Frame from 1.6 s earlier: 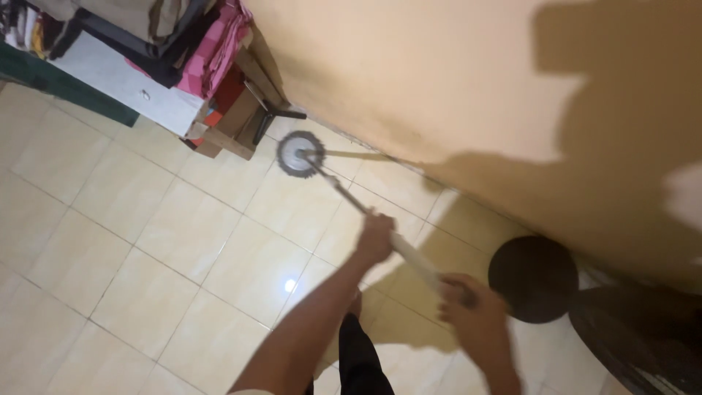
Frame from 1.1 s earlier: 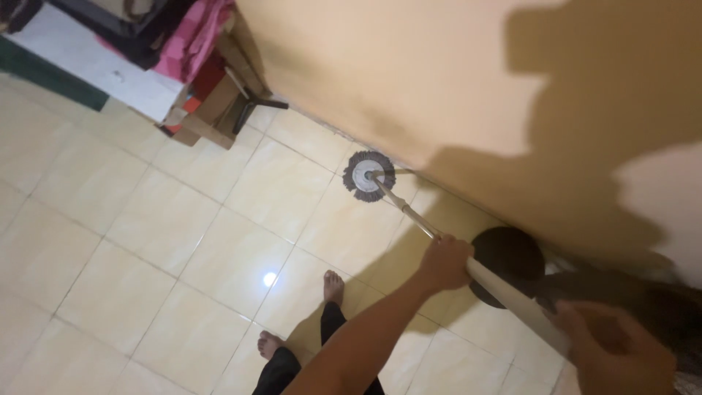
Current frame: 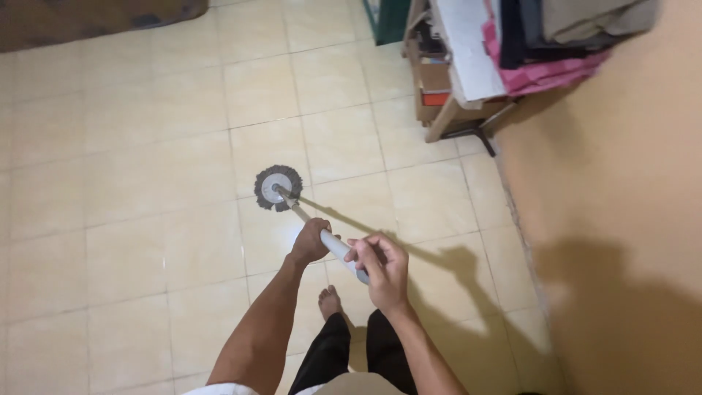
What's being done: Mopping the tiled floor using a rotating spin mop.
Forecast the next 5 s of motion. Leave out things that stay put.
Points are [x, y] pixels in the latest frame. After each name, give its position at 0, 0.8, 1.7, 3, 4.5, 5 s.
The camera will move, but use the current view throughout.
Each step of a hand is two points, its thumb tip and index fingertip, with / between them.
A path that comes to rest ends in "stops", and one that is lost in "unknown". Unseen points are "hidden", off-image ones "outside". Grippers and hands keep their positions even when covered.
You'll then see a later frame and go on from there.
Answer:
spin mop with round head: [304, 216] [473, 240] [334, 216] [439, 277] [271, 262] [429, 301]
left hand: [340, 238]/[329, 232] [473, 278]/[477, 273] [371, 227]/[370, 224] [458, 320]/[463, 299] [317, 273]/[308, 263] [439, 334]/[447, 317]
right hand: [362, 240]/[357, 251] [566, 331]/[545, 362] [419, 215]/[421, 231] [513, 378]/[489, 390] [317, 291]/[315, 311] outside

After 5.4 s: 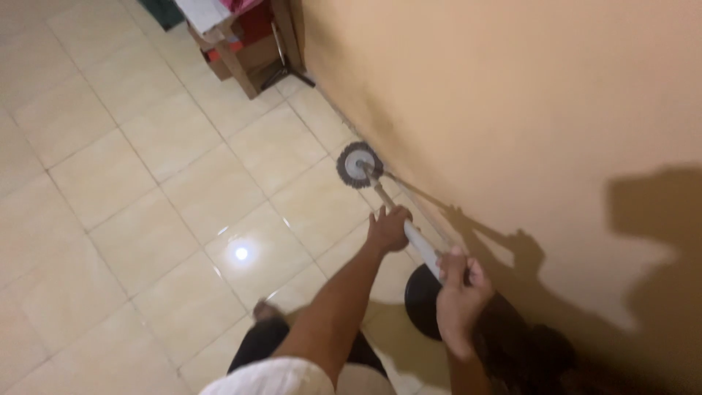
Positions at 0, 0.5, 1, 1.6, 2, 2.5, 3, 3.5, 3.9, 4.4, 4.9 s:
spin mop with round head: [388, 203] [359, 143] [306, 101] [399, 229] [410, 232] [406, 168] [364, 136] [439, 234] [441, 230] [366, 147] [313, 128]
left hand: [417, 229]/[411, 217] [379, 183]/[380, 170] [326, 144]/[319, 133] [412, 293]/[410, 285] [411, 289]/[417, 285] [419, 213]/[416, 208] [367, 180]/[367, 166] [443, 292]/[449, 277] [447, 279]/[453, 269] [385, 188]/[386, 182] [329, 171]/[332, 156]
right hand: [460, 248]/[448, 269] [425, 191]/[419, 208] [344, 138]/[336, 154] [435, 345]/[410, 349] [484, 361]/[459, 364] [481, 237]/[470, 246] [396, 187]/[392, 188] [507, 324]/[483, 327] [538, 325]/[517, 335] [441, 183]/[429, 195] [351, 165]/[341, 173]

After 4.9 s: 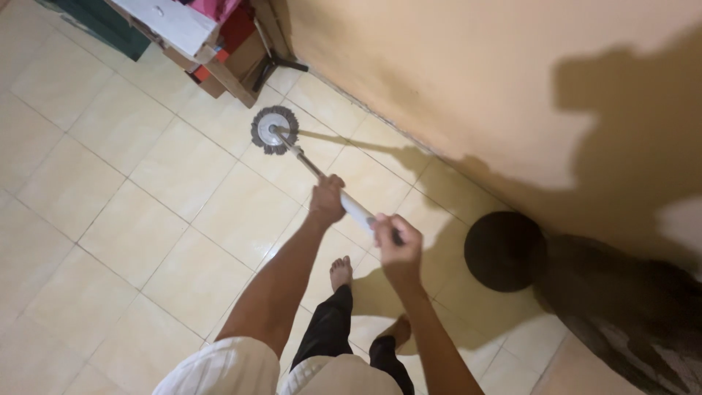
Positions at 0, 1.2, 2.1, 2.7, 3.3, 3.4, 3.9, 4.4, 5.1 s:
spin mop with round head: [318, 173] [403, 258] [288, 245] [501, 315] [415, 246] [395, 231] [440, 230] [436, 241] outside
left hand: [344, 202]/[343, 186] [442, 288]/[440, 278] [335, 260]/[327, 241] [521, 352]/[525, 338] [432, 263]/[433, 256] [420, 254]/[413, 245] [462, 272]/[458, 262] [445, 281]/[441, 271] outside
right hand: [379, 220]/[370, 231] [537, 326]/[528, 354] [356, 294]/[351, 309] outside [506, 316]/[499, 338] [472, 301]/[467, 323] [498, 326]/[480, 336] [451, 344]/[441, 343] outside

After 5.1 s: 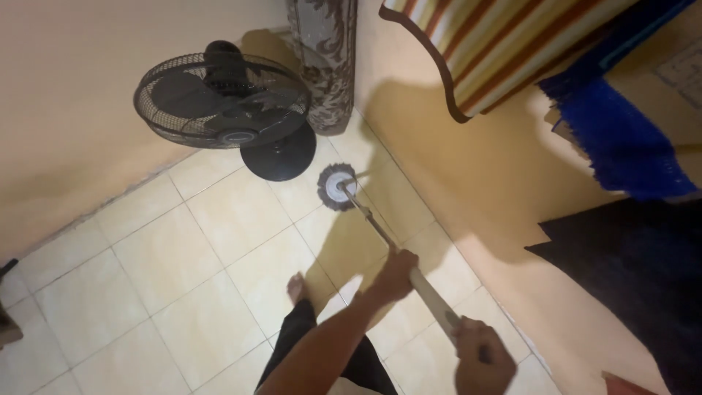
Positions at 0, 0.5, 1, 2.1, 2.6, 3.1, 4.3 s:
spin mop with round head: [387, 240] [356, 190] [368, 249] [359, 202] [377, 230] [370, 240] [370, 248]
left hand: [418, 275]/[416, 269] [375, 227]/[380, 222] [391, 294]/[398, 288] [369, 238]/[374, 226] [397, 277]/[395, 271] [380, 279]/[386, 273] [394, 287]/[393, 280]
right hand: [470, 325]/[459, 329] [398, 260]/[405, 247] [428, 356]/[436, 339] [380, 294]/[386, 284] [406, 342]/[421, 321] [406, 335]/[414, 315] [426, 335]/[434, 312]

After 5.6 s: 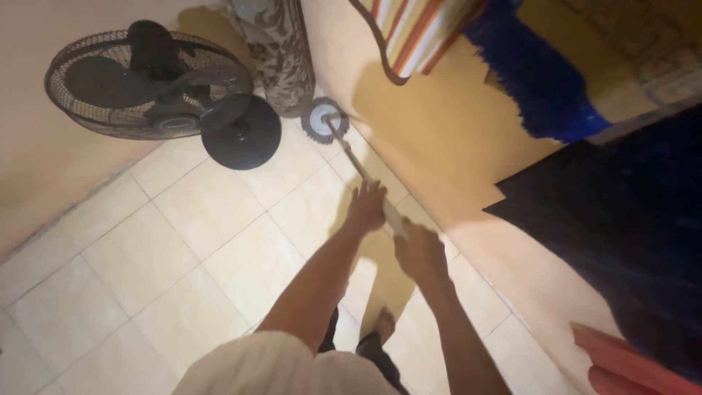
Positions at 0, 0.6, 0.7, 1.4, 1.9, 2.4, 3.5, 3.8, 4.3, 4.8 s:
spin mop with round head: [361, 171] [441, 253] [442, 256] [328, 160] [378, 188] [474, 289] [316, 178] [386, 251] [428, 295] [313, 174]
left hand: [383, 207]/[384, 188] [476, 289]/[471, 285] [477, 295]/[474, 289] [355, 190]/[358, 181] [399, 227]/[400, 209] [501, 331]/[497, 321] [341, 219]/[341, 196] [416, 294]/[414, 285] [456, 336]/[454, 331] [343, 208]/[343, 198]
right hand: [398, 236]/[404, 219] [521, 335]/[526, 316] [524, 338]/[530, 319] [370, 221]/[380, 201] [424, 261]/[431, 243] outside/[559, 373] [341, 245]/[351, 227] [437, 346]/[447, 323] outside/[511, 378] [356, 228]/[360, 211]

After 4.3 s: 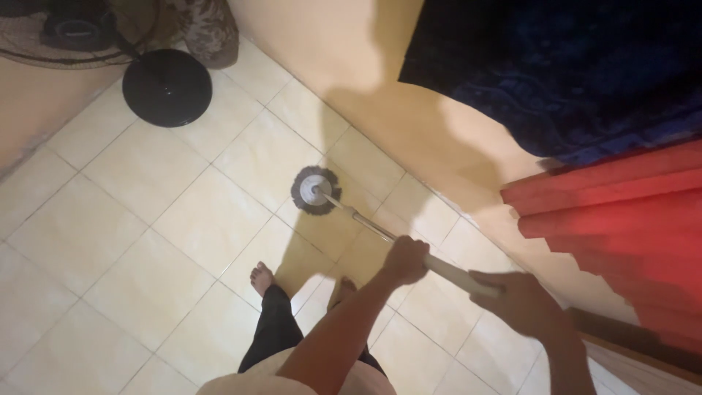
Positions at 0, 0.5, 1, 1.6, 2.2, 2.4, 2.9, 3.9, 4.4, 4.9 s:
spin mop with round head: [386, 234] [239, 152] [210, 151] [378, 251] [222, 176] [151, 161] [198, 196] [273, 216] [110, 169] [234, 235]
left hand: [425, 265]/[422, 261] [287, 180]/[284, 171] [257, 183]/[251, 165] [425, 278]/[421, 275] [277, 195]/[272, 184] [216, 191]/[207, 169] [258, 226]/[253, 216] [334, 241]/[331, 238] [173, 197]/[159, 180] [286, 270]/[283, 264]
right hand: [474, 302]/[473, 278] [292, 188]/[293, 172] [250, 185]/[257, 176] [469, 308]/[471, 289] [284, 206]/[288, 190] [201, 192]/[206, 178] [247, 241]/[249, 225] [345, 253]/[346, 236] [148, 195]/[153, 186] [292, 289]/[297, 272]

